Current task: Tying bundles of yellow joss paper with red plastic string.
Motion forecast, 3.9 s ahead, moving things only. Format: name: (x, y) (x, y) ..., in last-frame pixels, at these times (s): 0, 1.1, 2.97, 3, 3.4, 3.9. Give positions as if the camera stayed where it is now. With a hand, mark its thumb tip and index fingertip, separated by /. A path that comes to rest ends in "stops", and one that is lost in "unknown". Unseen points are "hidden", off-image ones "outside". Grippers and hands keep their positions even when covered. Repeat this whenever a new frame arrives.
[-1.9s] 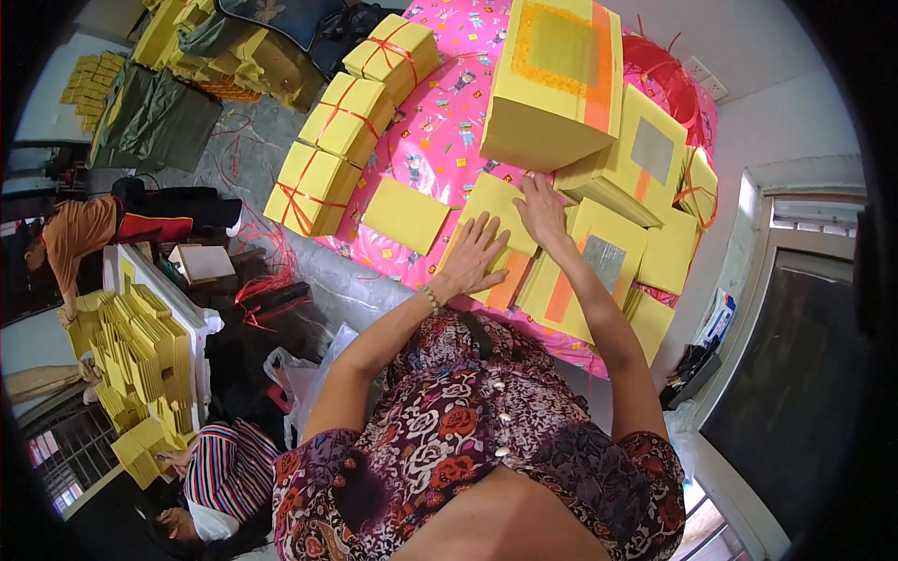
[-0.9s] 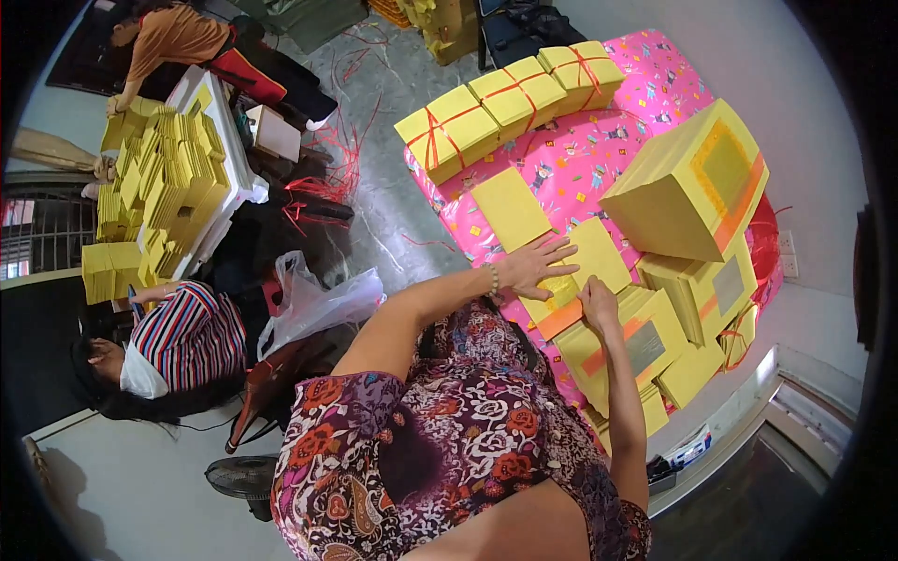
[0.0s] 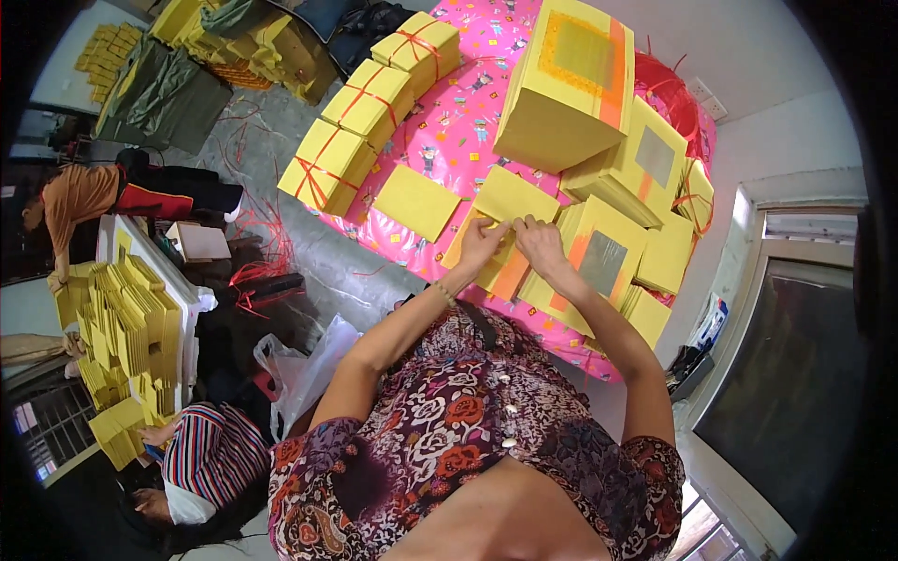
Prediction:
yellow joss paper sheet with gold foil: (515, 202) (415, 202) stops
yellow joss paper sheet with gold foil: (498, 269) (499, 232) stops
left hand: (504, 222)/(494, 222) (402, 214)/(401, 214) (472, 282)/(474, 261) (472, 282)/(474, 261) (470, 282)/(473, 260) (477, 277)/(474, 261)
right hand: (521, 235)/(522, 229) (501, 296)/(508, 281) (501, 280)/(505, 279) (501, 281)/(505, 280) (499, 282)/(501, 280) (496, 289)/(506, 279)

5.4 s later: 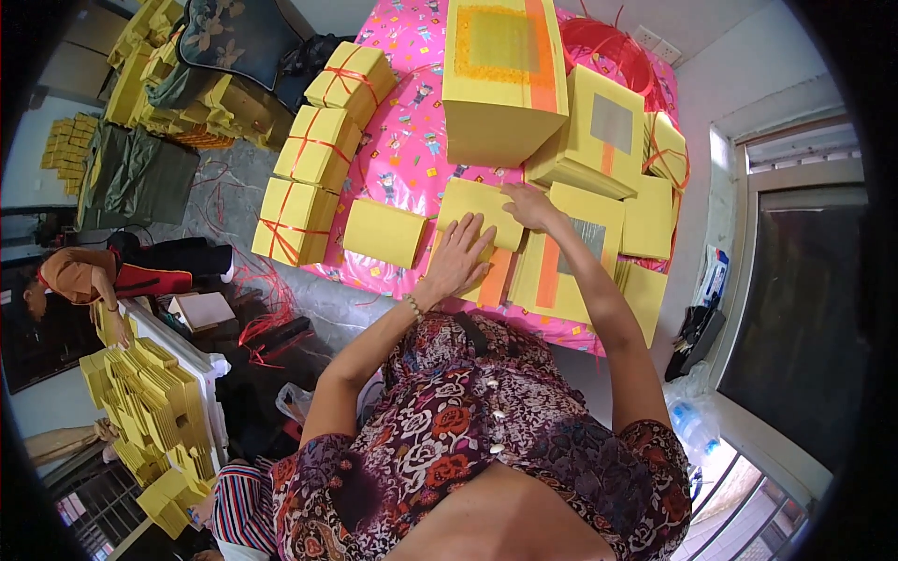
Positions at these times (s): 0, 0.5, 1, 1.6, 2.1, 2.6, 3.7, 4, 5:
yellow joss paper sheet with gold foil: (480, 213) (480, 214) (480, 215) (481, 217) (481, 216) (483, 216) (482, 213) (477, 213) (377, 235)
right hand: (503, 208)/(504, 193) (487, 201)/(489, 184) (487, 203)/(486, 186) (489, 203)/(489, 186) (490, 204)/(489, 185) (495, 257)/(500, 247) (486, 251)/(498, 237) (492, 243)/(497, 233) (497, 265)/(500, 247)

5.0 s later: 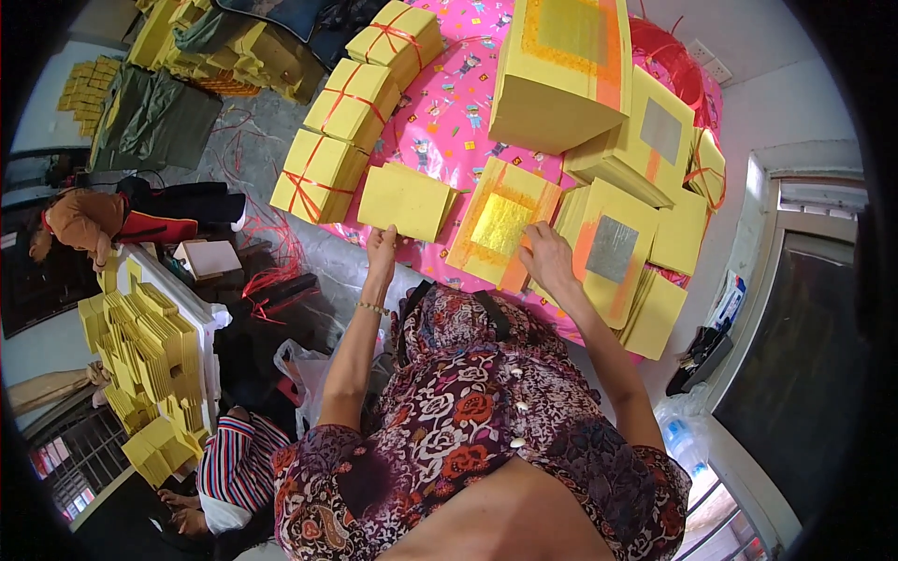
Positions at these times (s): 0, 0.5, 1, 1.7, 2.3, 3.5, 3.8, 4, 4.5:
left hand: (390, 223)/(395, 222) (396, 217)/(399, 222) (396, 218)/(399, 221) (399, 215)/(394, 218) (398, 218)/(385, 190) (479, 272)/(482, 260) (480, 272)/(483, 259) (480, 271)/(482, 260) (484, 264)/(484, 257)
right hand: (523, 249)/(529, 232) (523, 254)/(529, 239) (524, 254)/(529, 241) (525, 251)/(529, 240) (516, 265)/(520, 252) (509, 270)/(516, 268) stops

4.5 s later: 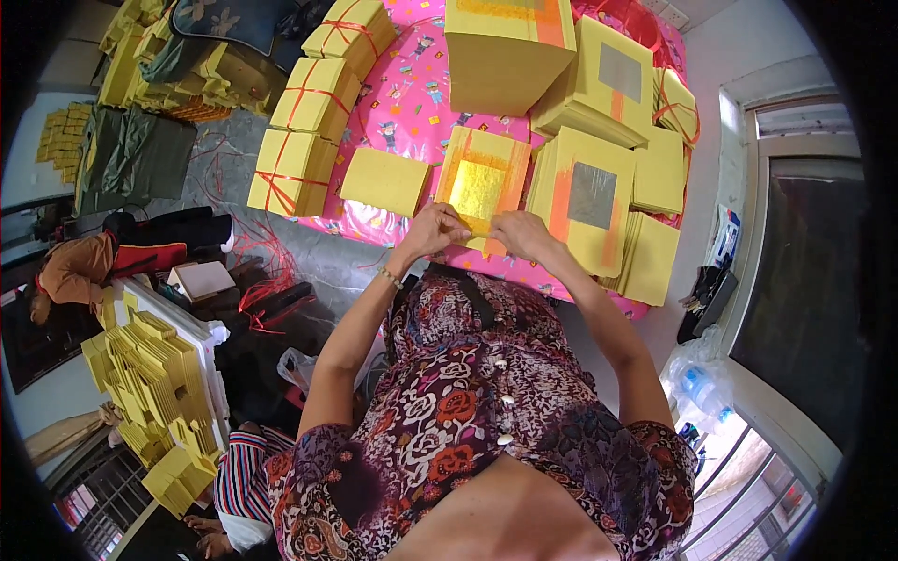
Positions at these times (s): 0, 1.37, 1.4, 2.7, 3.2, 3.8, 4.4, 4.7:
yellow joss paper sheet with gold foil: (478, 187) (483, 163) stops
left hand: (466, 237)/(465, 230) (499, 215)/(498, 169) (499, 214)/(498, 169) unknown
right hand: (492, 236)/(500, 232) (492, 148)/(492, 132) (490, 150)/(489, 133) (501, 208)/(502, 185) (497, 209)/(500, 185) (498, 196)/(500, 189) (489, 197)/(500, 186) (493, 199)/(500, 181)

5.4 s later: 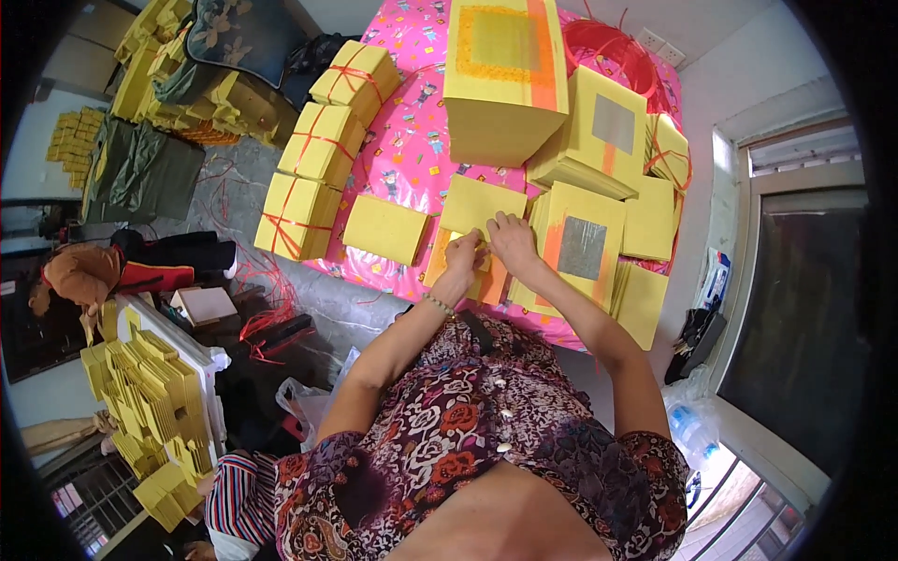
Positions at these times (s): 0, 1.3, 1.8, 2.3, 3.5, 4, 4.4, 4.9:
yellow joss paper sheet with gold foil: (483, 208) (386, 227) stops
yellow joss paper sheet with gold foil: (484, 279) (484, 279) (484, 279) (473, 240) (475, 238) (475, 234) (480, 222) (483, 211)
left hand: (474, 229)/(478, 237) (378, 245)/(377, 252) (376, 243)/(358, 245) (414, 264)/(407, 248) (461, 287)/(459, 283) (462, 282)/(457, 271) (471, 264)/(475, 237) (490, 266)/(495, 226)
right hand: (494, 244)/(495, 229) (491, 279)/(497, 256) (489, 285)/(494, 262) (487, 300)/(487, 280) (489, 285)/(492, 283) (488, 279)/(494, 274) (495, 259)/(498, 247) (505, 203)/(511, 188)

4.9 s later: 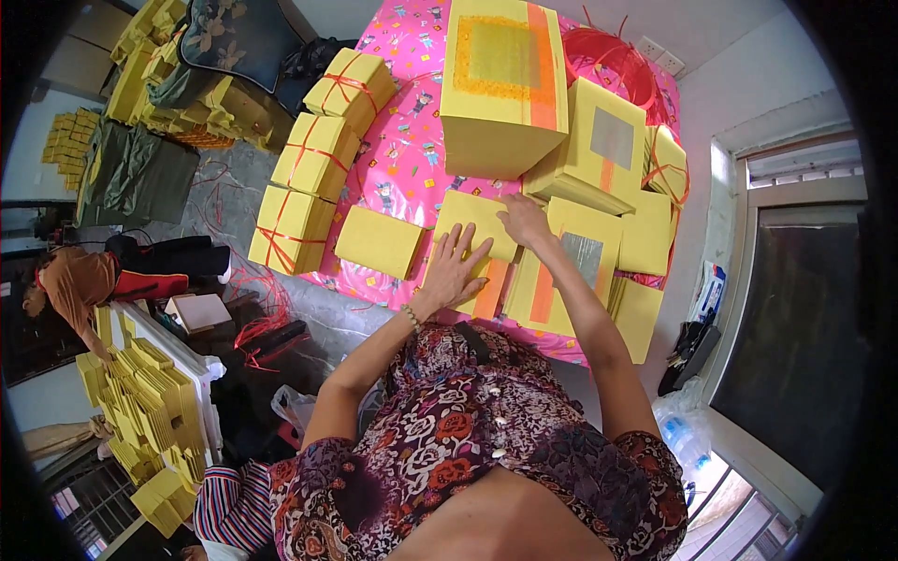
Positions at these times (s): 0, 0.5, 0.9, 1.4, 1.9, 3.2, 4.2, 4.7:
yellow joss paper sheet with gold foil: (477, 226) (475, 226) (475, 226) (476, 227) (475, 225) (479, 226) (475, 222) (443, 217)
right hand: (499, 216)/(506, 200) (486, 217)/(491, 197) (476, 217)/(480, 195) (477, 218)/(482, 197) (483, 230)/(491, 214) (488, 258)/(491, 250) (484, 261)/(490, 240) (490, 257)/(495, 245)

